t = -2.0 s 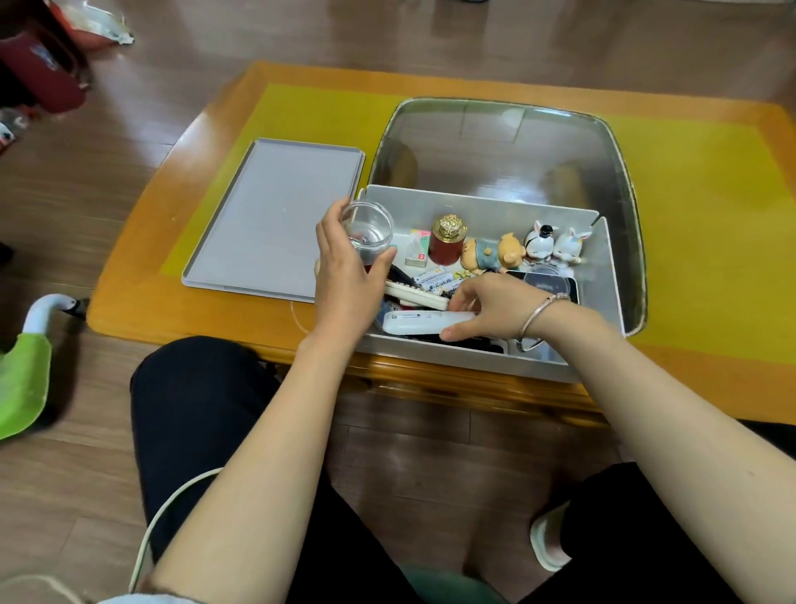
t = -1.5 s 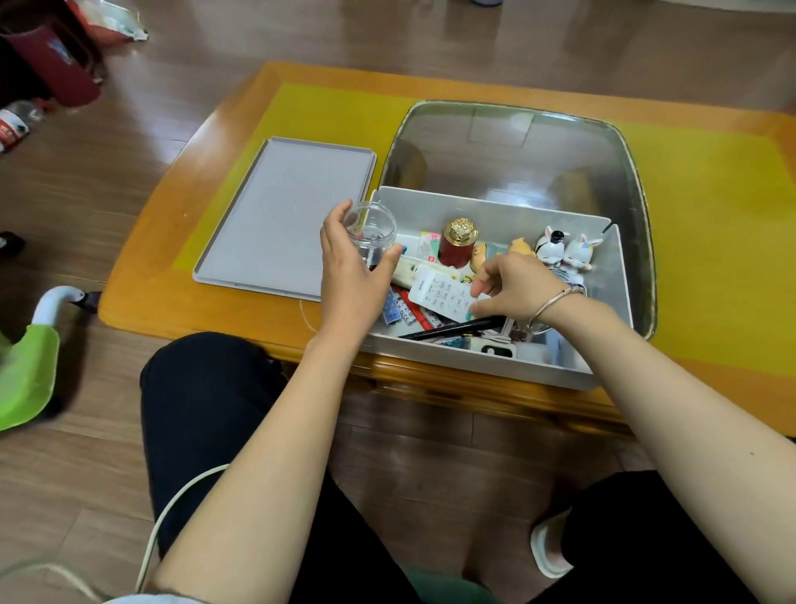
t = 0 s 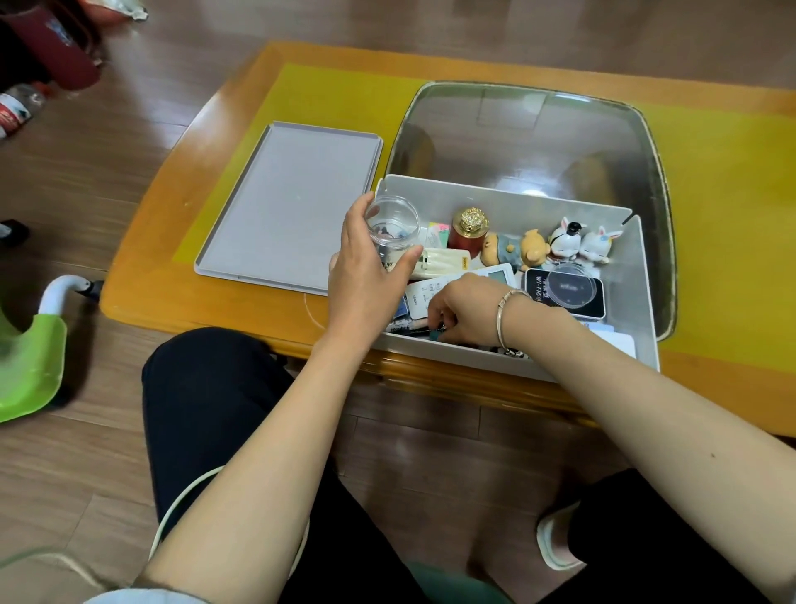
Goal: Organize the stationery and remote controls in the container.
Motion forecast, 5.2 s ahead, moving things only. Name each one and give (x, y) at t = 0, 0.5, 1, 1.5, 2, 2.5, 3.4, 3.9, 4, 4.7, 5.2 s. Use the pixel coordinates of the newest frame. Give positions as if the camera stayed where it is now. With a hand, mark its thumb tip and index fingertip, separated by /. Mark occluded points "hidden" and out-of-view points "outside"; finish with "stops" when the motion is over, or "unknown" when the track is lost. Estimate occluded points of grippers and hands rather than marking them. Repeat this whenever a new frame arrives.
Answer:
small clear plastic jar: (392, 224) (406, 239) (416, 239) (407, 231) (456, 254) (469, 270) (447, 260) (451, 257) (453, 259) (462, 268) (465, 269)
white remote with display: (455, 285) (455, 285) (455, 285) (452, 312) (472, 326) stops
teal binder clip: (435, 333) (475, 242) (415, 251) (406, 242) hidden hidden hidden hidden hidden hidden hidden
pink binder clip: hidden hidden hidden hidden (530, 331) (530, 331) (533, 330) (534, 330) (534, 330) (469, 268) (467, 280)
left hand: (421, 246)/(373, 191) (419, 260)/(390, 204) (437, 264)/(402, 210) (428, 251)/(382, 202) (470, 283)/(448, 218) (486, 299)/(460, 236) (465, 276)/(426, 230) (471, 280)/(432, 230) (471, 283)/(435, 233) (470, 304)/(463, 236) (478, 306)/(462, 238)
right hand: (435, 335)/(429, 327) (484, 235)/(477, 230) (508, 217)/(503, 211) (453, 326)/(453, 288) (546, 278)/(538, 269) (517, 305)/(515, 292) (556, 306)/(540, 303) (535, 324)/(541, 322) (539, 312)/(545, 316) (479, 259)/(476, 255) (496, 254)/(493, 246)

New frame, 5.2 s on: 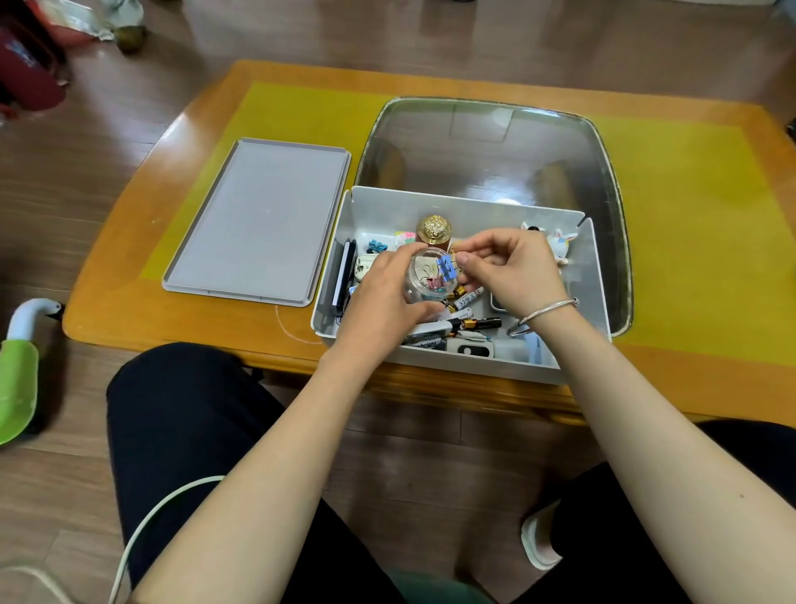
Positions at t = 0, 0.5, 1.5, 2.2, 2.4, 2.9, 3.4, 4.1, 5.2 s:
small clear plastic jar: (430, 274) (421, 261) (355, 238) (356, 237) (355, 237) (358, 238) (375, 250) (436, 278) (435, 271)
pink binder clip: (433, 284) (431, 263) hidden hidden hidden hidden hidden hidden hidden
blue binder clip: (448, 266) (421, 271) hidden hidden hidden hidden hidden hidden hidden
yellow binder clip: hidden hidden hidden (460, 294) (471, 292) (468, 289) (465, 286) hidden (426, 264)
left hand: (444, 309)/(426, 245) (438, 288)/(409, 234) (378, 256)/(330, 215) (379, 254)/(330, 216) (379, 255)/(331, 216) (382, 256)/(334, 218) (390, 276)/(359, 224) (450, 309)/(430, 250) (451, 297)/(419, 244)
right hand: (458, 258)/(455, 251) (474, 251)/(468, 246) (448, 277)/(446, 279) (456, 282)/(439, 274) (463, 275)/(459, 279) (431, 305)/(437, 302) (456, 269)/(464, 274) (447, 264)/(451, 261) (483, 247)/(471, 237)

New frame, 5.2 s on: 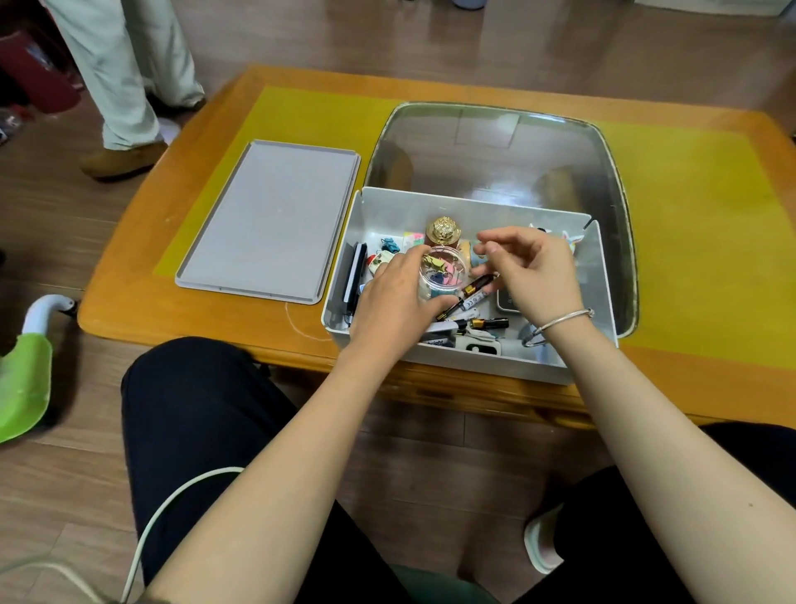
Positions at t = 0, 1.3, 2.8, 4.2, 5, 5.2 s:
small clear plastic jar: (443, 270) (389, 243) (343, 235) (442, 258) (454, 268) (455, 268)
yellow binder clip: (434, 263) (376, 252) hidden hidden hidden hidden
pink binder clip: (449, 274) (384, 236) (336, 226) (439, 250) hidden hidden
teal binder clip: hidden (466, 292) hidden (478, 237) (447, 259) (451, 259)
teal binder clip: (391, 245) hidden hidden (519, 238) (494, 253) (496, 247)
left hand: (458, 296)/(428, 243) (415, 257)/(371, 211) (365, 256)/(326, 208) (455, 287)/(436, 228) (473, 292)/(446, 231) (469, 293)/(455, 232)
right hand: (491, 247)/(479, 237) (472, 291)/(481, 303) (384, 246)/(391, 241) (494, 230)/(495, 223) (467, 252)/(475, 241) (481, 252)/(487, 236)

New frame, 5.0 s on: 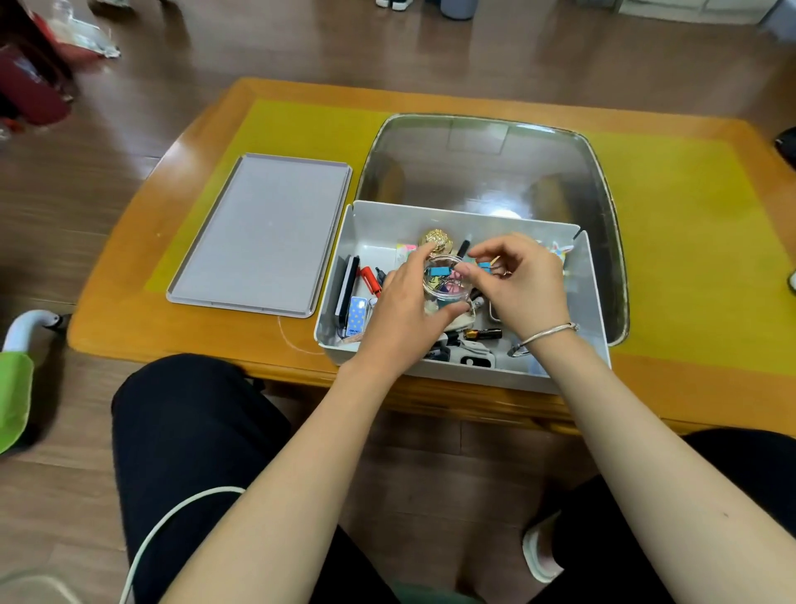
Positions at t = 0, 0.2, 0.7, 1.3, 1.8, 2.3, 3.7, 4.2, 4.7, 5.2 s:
small clear plastic jar: (446, 280) (448, 280) (447, 280) (447, 280) (434, 265) (439, 269) (460, 275) (459, 278) (458, 283) (446, 263)
round translucent jar lid: (521, 298) (521, 298) (521, 298) (521, 298) (526, 300) (522, 292) (460, 270) (459, 275) (458, 279) (446, 258)
teal binder clip: (485, 266) (487, 261) (442, 271) hidden hidden hidden hidden hidden hidden hidden
left hand: (465, 304)/(438, 244) (461, 305)/(447, 245) (463, 307)/(444, 255) (463, 304)/(440, 268) (449, 289)/(423, 250) (454, 295)/(434, 252) (443, 266)/(452, 268) (442, 275)/(447, 270) (437, 263)/(448, 276) (432, 264)/(436, 261)
right hand: (458, 265)/(466, 254) (473, 265)/(478, 250) (464, 274)/(459, 251) (505, 260)/(494, 253) (527, 303)/(533, 293) (520, 301)/(526, 302) (463, 265)/(457, 261) (470, 258)/(457, 268) (471, 260)/(451, 264) (467, 258)/(451, 261)

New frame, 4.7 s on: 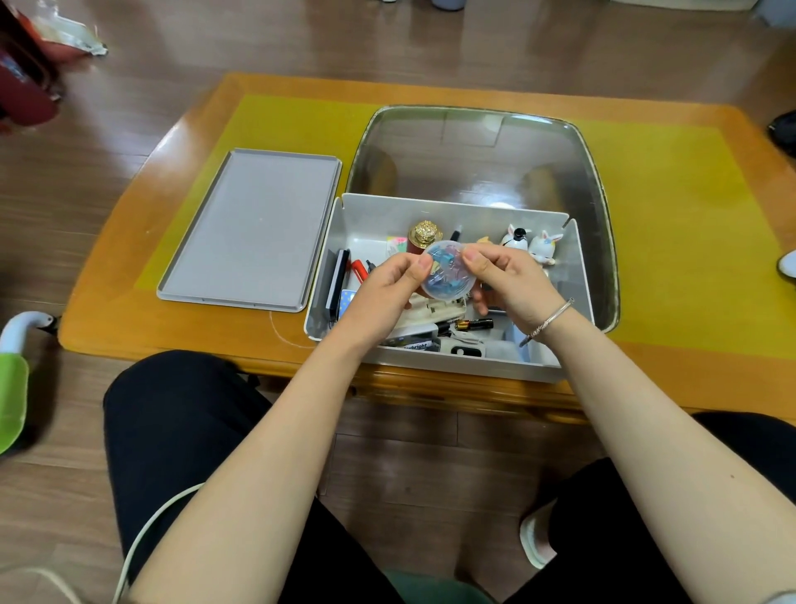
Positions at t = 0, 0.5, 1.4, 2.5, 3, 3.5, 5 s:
small clear plastic jar: (446, 273) (434, 253) (444, 269) (430, 267) (445, 253) (394, 212) (362, 237)
round translucent jar lid: (446, 269) (434, 248) (441, 265) (430, 249) (455, 239) (405, 206) (365, 232)
left hand: (425, 253)/(437, 266) (420, 254)/(425, 252) (431, 259)/(424, 263) (417, 248)/(425, 230) (440, 272)/(413, 229) (424, 298)/(376, 263) (435, 309)/(382, 273)
right hand: (458, 249)/(440, 254) (455, 247)/(439, 252) (455, 243)/(439, 240) (432, 267)/(425, 248) (448, 245)/(454, 226) (393, 218)/(404, 187) (363, 251)/(357, 213)

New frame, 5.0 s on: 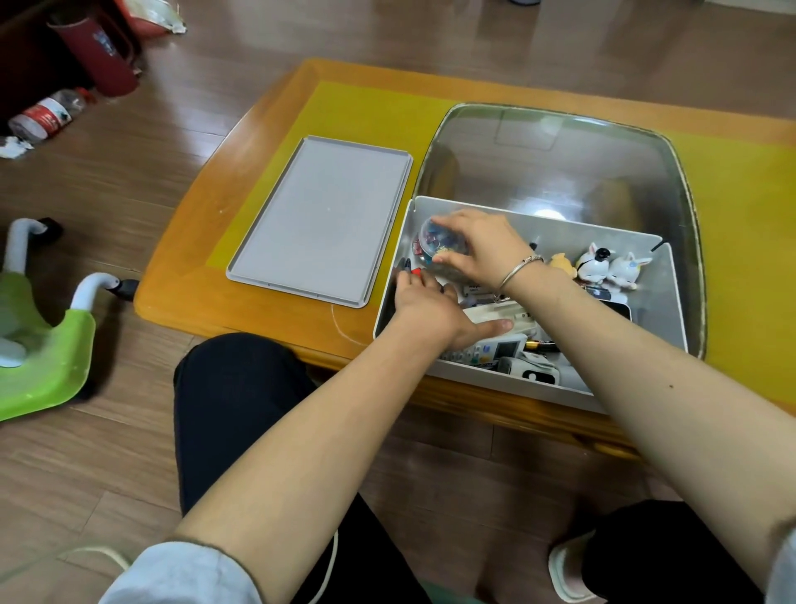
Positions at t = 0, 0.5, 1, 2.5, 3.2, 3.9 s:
red pen: (418, 273) (418, 273) (418, 273) (415, 276) (412, 264) (422, 298)
gray and black pen: hidden hidden (445, 296) (420, 288) (404, 266) (406, 284)
left hand: (506, 324)/(448, 278) (506, 330)/(447, 283) (420, 287)/(428, 232) (396, 263)/(391, 259) stops
right hand: (435, 254)/(432, 215) (442, 255)/(438, 240) (461, 246)/(453, 240) (426, 310)/(416, 290) (415, 304)/(418, 293) (410, 320)/(412, 301)

